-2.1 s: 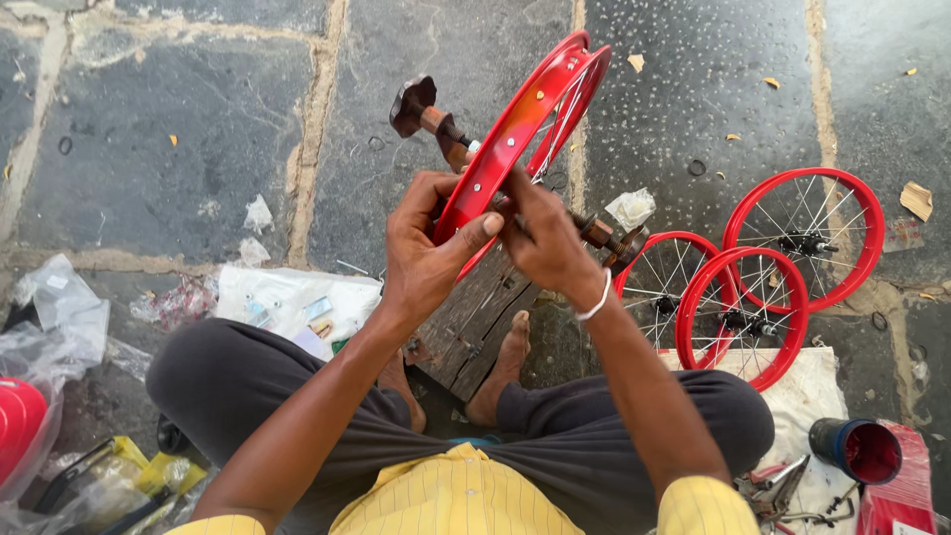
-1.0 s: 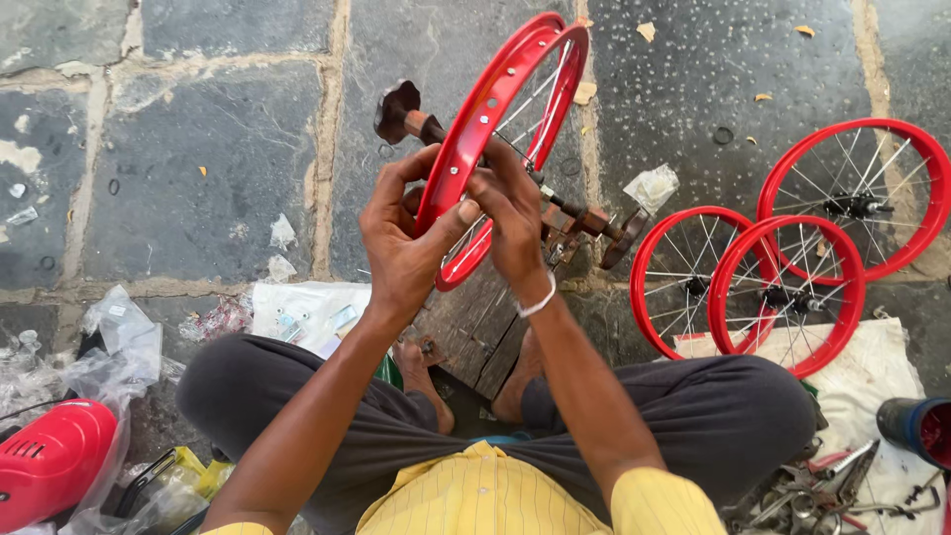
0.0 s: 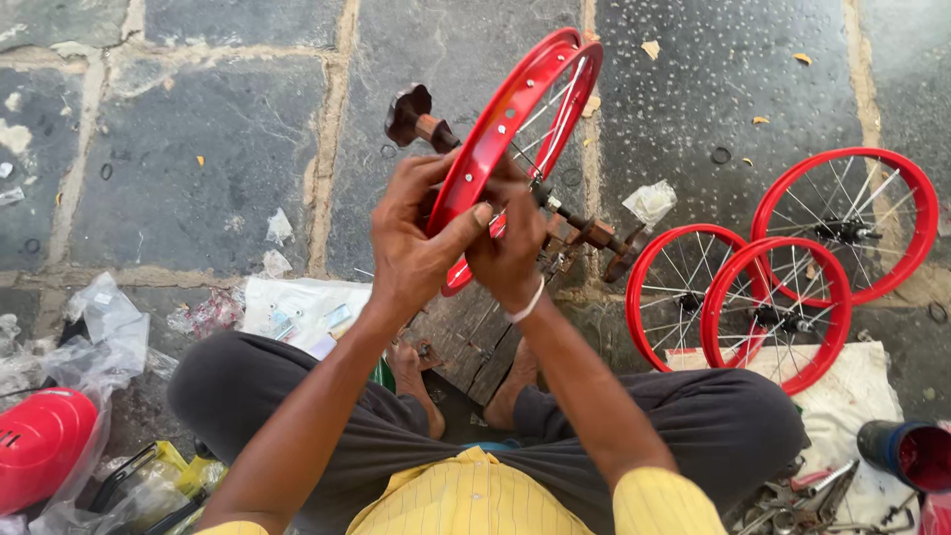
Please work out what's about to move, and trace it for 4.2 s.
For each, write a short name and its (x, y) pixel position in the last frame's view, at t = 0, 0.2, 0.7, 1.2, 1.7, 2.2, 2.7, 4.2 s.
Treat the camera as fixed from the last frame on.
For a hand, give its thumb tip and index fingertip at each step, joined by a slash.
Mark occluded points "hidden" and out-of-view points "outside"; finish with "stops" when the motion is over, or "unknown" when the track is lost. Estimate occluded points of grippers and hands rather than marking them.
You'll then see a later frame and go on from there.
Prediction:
red spoked bicycle wheel: (513, 156) (504, 154) (486, 170) (489, 164) (501, 160) (506, 164) (502, 162) (498, 141)
round metal spoke wrench: hidden hidden (503, 172) (506, 263) (518, 233) (520, 233) (521, 233) (494, 221)
left hand: (485, 199)/(462, 146) (486, 209)/(468, 148) (483, 201)/(430, 117) (382, 224)/(401, 230) (403, 237)/(417, 245) (457, 285)/(447, 257) (466, 276)/(451, 262) (462, 256)/(427, 198)
right hand: (467, 192)/(484, 171) (460, 187)/(497, 166) (502, 187)/(512, 172) (505, 285)/(512, 270) (512, 247)/(520, 231) (517, 247)/(524, 231) (515, 248)/(522, 231) (486, 245)/(498, 224)

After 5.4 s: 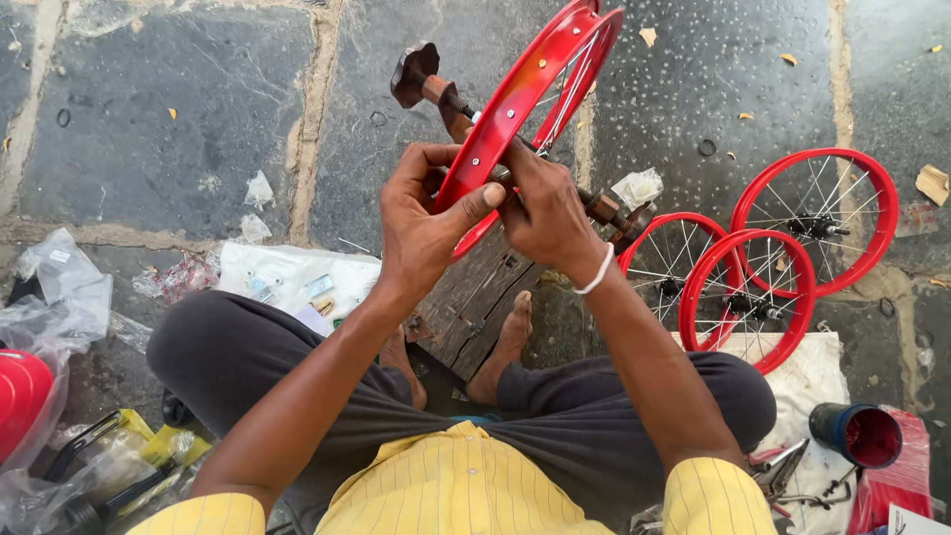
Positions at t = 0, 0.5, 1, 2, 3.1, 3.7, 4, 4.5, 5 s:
red spoked bicycle wheel: (528, 131) (520, 136) (538, 129) (507, 144) (507, 147) (488, 140) (495, 142) (504, 145) (505, 145)
round metal spoke wrench: hidden hidden hidden (513, 298) (462, 271) (472, 253) (458, 260) (463, 272) (476, 223)
left hand: (498, 195)/(474, 158) (496, 186)/(478, 145) (520, 181)/(497, 135) (497, 174)/(483, 177) (499, 174)/(483, 182) (504, 172)/(484, 181) (500, 169)/(481, 179) (486, 176)/(476, 169) (423, 236)/(434, 236)
right hand: (498, 192)/(488, 139) (482, 170)/(497, 122) (501, 174)/(519, 148) (502, 315)/(512, 304) (441, 266)/(466, 274) (440, 245)/(471, 262) (433, 251)/(456, 264) (443, 270)/(463, 266) (471, 243)/(479, 208)

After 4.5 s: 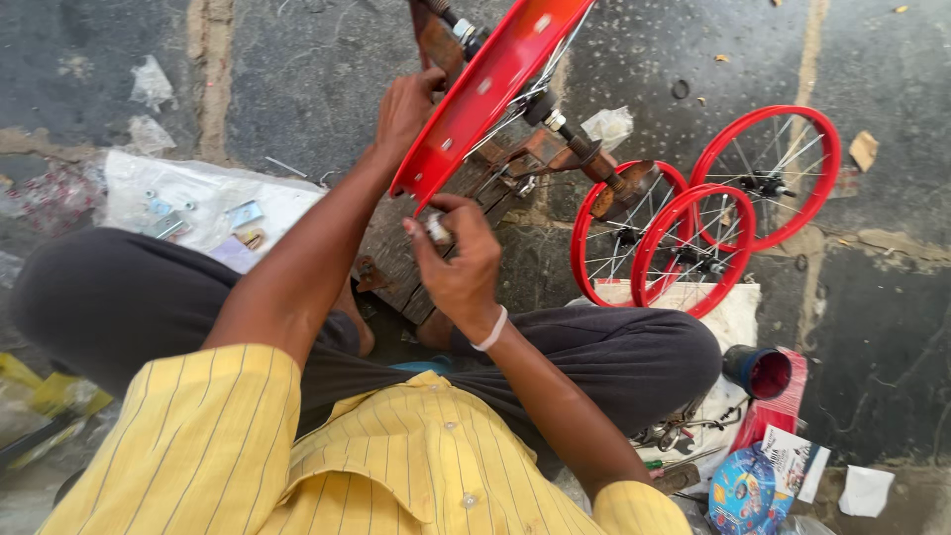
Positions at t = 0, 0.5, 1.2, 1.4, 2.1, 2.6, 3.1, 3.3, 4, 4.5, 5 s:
red spoked bicycle wheel: (502, 71) (514, 78) (580, 71) (577, 73) (581, 87) (578, 79) (564, 65) (551, 63) (571, 75) (570, 83) (563, 72)
round metal spoke wrench: (438, 227) (474, 185) hidden hidden hidden hidden (506, 144) (512, 119) (516, 124) (520, 114) (510, 194)
left hand: (458, 96)/(444, 84) (401, 190)/(410, 185) (510, 112)/(491, 89) (514, 101)/(496, 89) (522, 96)/(518, 102) (510, 97)/(493, 92) (456, 131)/(457, 115) (454, 140)/(462, 121) (491, 103)/(476, 118) (512, 99)/(505, 105) (527, 70)/(507, 66)
right hand: (414, 224)/(438, 220) (464, 207)/(483, 168) (489, 129)/(525, 92) (522, 114)/(542, 106) (536, 131)/(569, 108) (505, 92)/(537, 73) (486, 153)/(491, 118) (506, 156)/(518, 128) (489, 157)/(482, 89) (511, 141)/(549, 92) (520, 113)/(516, 82)

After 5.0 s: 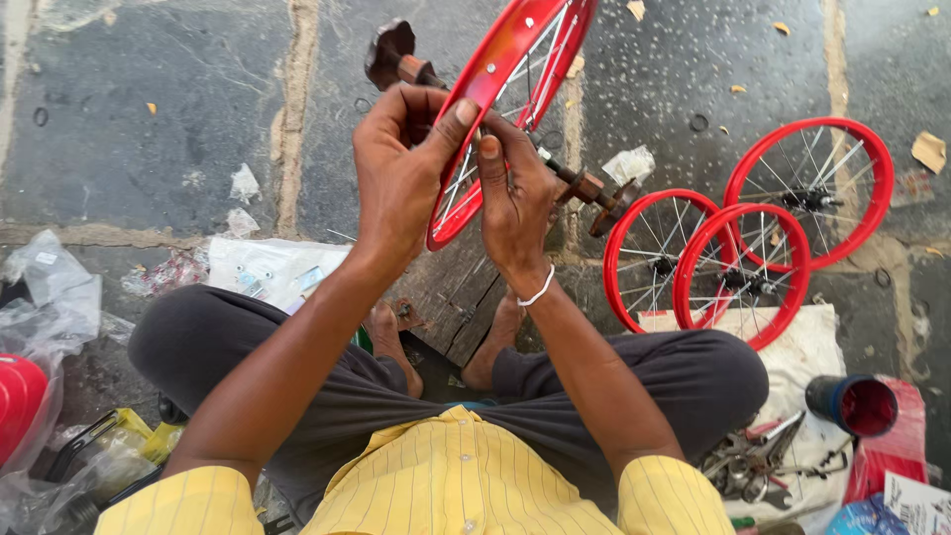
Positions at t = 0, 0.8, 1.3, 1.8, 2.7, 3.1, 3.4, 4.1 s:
red spoked bicycle wheel: (510, 107) (493, 125) (488, 125) (485, 121) (459, 121) (472, 118) (489, 128) (507, 120)
round metal spoke wrench: (491, 214) (503, 293) (459, 252) (448, 248) (455, 238) (444, 240) (448, 251) (496, 212)
left hand: (472, 104)/(462, 106) (495, 142)/(487, 136) (487, 147)/(486, 144) (490, 147)/(486, 147) (486, 149)/(483, 149) (487, 145)/(482, 148) (485, 145)/(481, 147) (443, 195)/(449, 188)
right hand: (485, 144)/(482, 123) (500, 300)/(502, 302) (452, 259)/(459, 263) (419, 249)/(450, 251) (424, 227)/(457, 246) (419, 233)/(446, 246) (429, 248)/(450, 249) (479, 225)/(495, 216)

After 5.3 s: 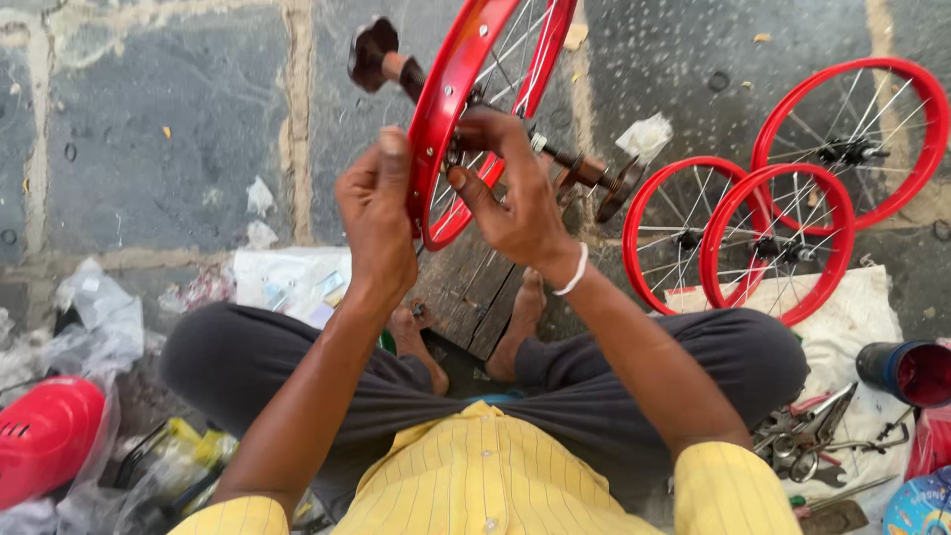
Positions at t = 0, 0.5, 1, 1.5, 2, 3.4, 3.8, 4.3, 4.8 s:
red spoked bicycle wheel: (490, 104) (499, 106) (489, 110) (489, 114) (499, 119) (495, 121) (494, 123) (493, 123) (498, 116)
round metal spoke wrench: (455, 149) (460, 156) (451, 150) (449, 157) (455, 154) (479, 147) (455, 151) (453, 150) (463, 157)
left hand: (402, 145)/(424, 167) (424, 149)/(425, 146) (423, 141)/(421, 136) (417, 152)/(415, 157) (425, 148)/(428, 153) (427, 143)/(426, 144) (427, 145)/(426, 144) (427, 150)/(423, 152) (428, 152)/(425, 156)
right hand: (449, 181)/(458, 135) (456, 170)/(462, 148) (444, 179)/(456, 132) (423, 185)/(417, 131) (467, 164)/(464, 157) (459, 166)/(495, 139) (442, 181)/(449, 126) (446, 172)/(452, 116) (439, 188)/(436, 132)

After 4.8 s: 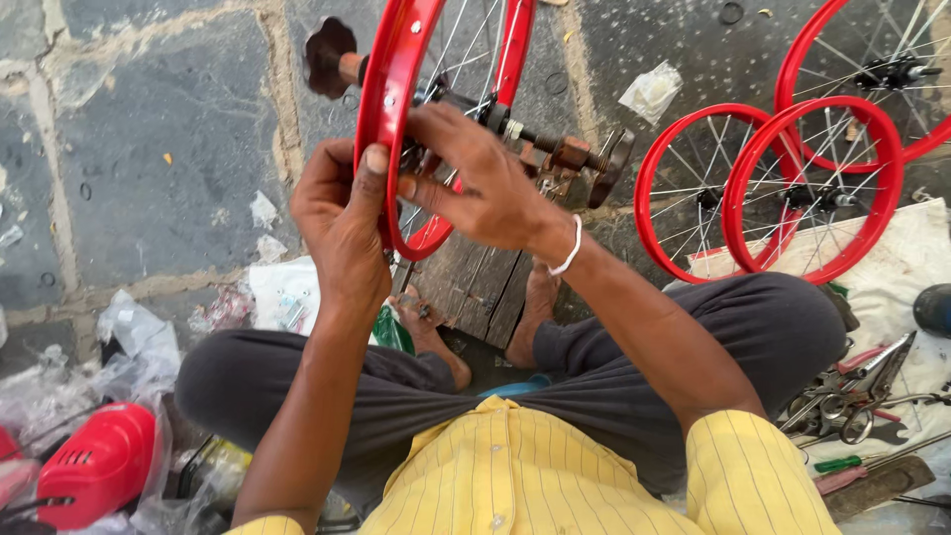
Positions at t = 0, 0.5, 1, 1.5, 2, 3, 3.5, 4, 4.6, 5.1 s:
red spoked bicycle wheel: (446, 104) (446, 117) (410, 128) (448, 98) (477, 94) (454, 93) (362, 117) (452, 93) (419, 101) (420, 97)
round metal spoke wrench: (415, 156) (412, 156) (486, 131) hidden hidden hidden hidden hidden (429, 174) hidden
left hand: (376, 157)/(378, 161) (378, 149)/(383, 144) (377, 113)/(393, 92) (337, 203)/(369, 206) (420, 230)/(428, 232) (443, 236)/(423, 214) (398, 150)/(312, 104) (444, 232)/(422, 211) (367, 196)/(375, 193) (384, 183)/(341, 131)
right hand: (395, 193)/(380, 133) (399, 160)/(414, 135) (479, 160)/(495, 136) (496, 172)/(494, 153) (515, 160)/(512, 149) (521, 158)/(517, 145) (513, 164)/(509, 141) (514, 159)/(510, 146) (425, 202)/(440, 161) (398, 161)/(365, 111)

